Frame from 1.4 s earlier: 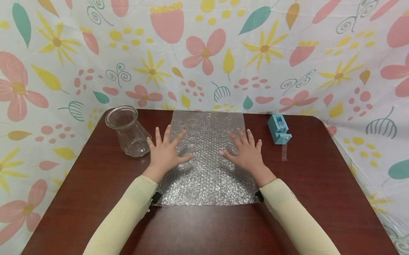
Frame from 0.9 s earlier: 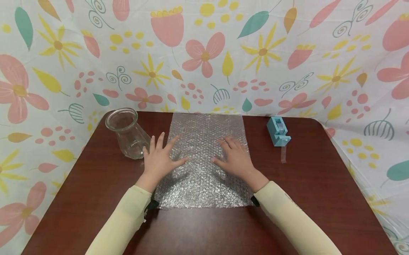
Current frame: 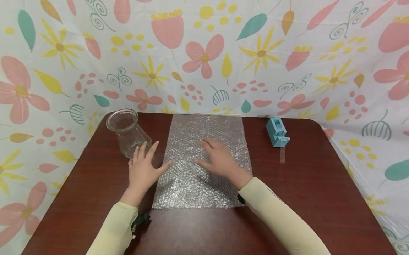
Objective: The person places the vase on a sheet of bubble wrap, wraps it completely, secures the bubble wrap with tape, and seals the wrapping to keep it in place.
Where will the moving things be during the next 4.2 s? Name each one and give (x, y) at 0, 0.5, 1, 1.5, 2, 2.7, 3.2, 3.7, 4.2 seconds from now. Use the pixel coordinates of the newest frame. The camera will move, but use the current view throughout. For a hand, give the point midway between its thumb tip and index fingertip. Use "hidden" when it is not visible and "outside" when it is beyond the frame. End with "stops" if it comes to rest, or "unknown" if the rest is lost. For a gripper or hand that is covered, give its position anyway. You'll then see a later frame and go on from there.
left hand: (170, 152) (157, 155) (144, 155) (136, 152) (134, 142) stops
right hand: (203, 151) (193, 151) (188, 152) (185, 152) (184, 154) (185, 156) (187, 155) (191, 153) (195, 150)

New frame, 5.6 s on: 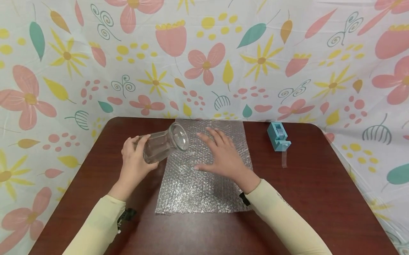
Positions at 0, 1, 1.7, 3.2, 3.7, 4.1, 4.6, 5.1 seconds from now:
clear glass vase: (164, 144) (183, 152) (191, 152) (203, 154) (204, 161) (205, 166) (207, 178) (209, 190)
left hand: (159, 150) (179, 154) (191, 154) (206, 156) (206, 163) (207, 169) (210, 180) (213, 190)
right hand: (203, 150) (201, 155) (202, 155) (215, 156) (218, 161) (219, 167) (221, 177) (225, 188)

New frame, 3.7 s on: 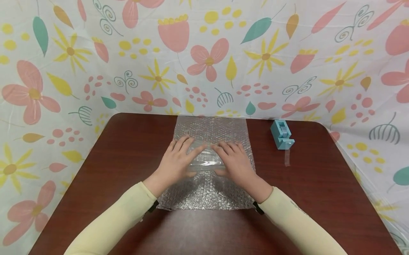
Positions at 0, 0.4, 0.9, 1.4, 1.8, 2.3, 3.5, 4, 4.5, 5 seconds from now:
clear glass vase: (206, 158) (207, 163) (209, 175) (211, 187) (210, 191) (209, 191) (209, 186) (208, 184) stops
left hand: (208, 160) (209, 166) (211, 177) (215, 188) (213, 191) (213, 192) (212, 197) (210, 190) (211, 189) (212, 185)
right hand: (220, 158) (221, 164) (222, 175) (227, 185) (225, 190) (225, 191) (224, 186) (223, 185) (224, 184) (232, 200)

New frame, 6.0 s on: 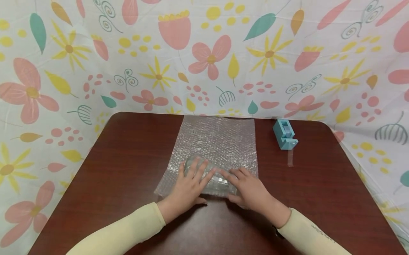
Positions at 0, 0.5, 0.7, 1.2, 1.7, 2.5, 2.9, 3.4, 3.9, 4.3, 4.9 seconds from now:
clear glass vase: (212, 179) (211, 177) (211, 177) (210, 177) (211, 176) (212, 177) (213, 177) (213, 174) (214, 175) (215, 174) (212, 171)
left hand: (218, 186) (219, 181) (218, 181) (218, 186) (213, 181) (212, 177) (214, 177) (218, 173) (219, 172) (219, 171) (218, 187)
right hand: (229, 183) (229, 181) (229, 180) (227, 179) (225, 176) (229, 184) (225, 179) (225, 175) (229, 182) (228, 175) (226, 174)

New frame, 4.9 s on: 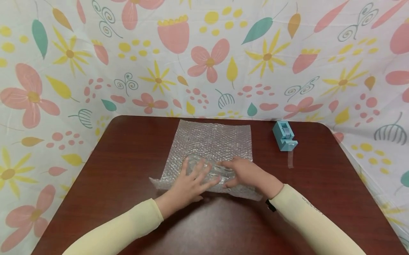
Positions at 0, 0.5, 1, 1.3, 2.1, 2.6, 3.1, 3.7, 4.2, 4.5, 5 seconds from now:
left hand: (218, 189) (216, 184) (216, 181) (214, 180) (214, 176) (214, 179) (215, 175) (221, 177) (214, 172) (212, 168) (213, 168)
right hand: (226, 176) (227, 176) (226, 171) (227, 171) (225, 177) (221, 174) (220, 169) (220, 168) (220, 166) stops

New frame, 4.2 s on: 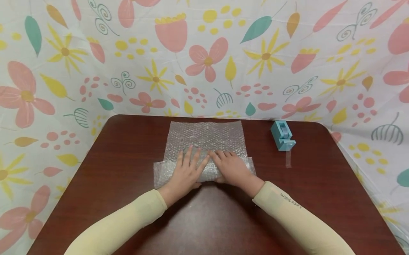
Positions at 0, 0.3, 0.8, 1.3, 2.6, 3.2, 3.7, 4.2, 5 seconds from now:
left hand: (212, 172) (210, 168) (211, 168) (210, 169) (210, 170) (209, 167) (216, 167) (216, 168) (215, 163)

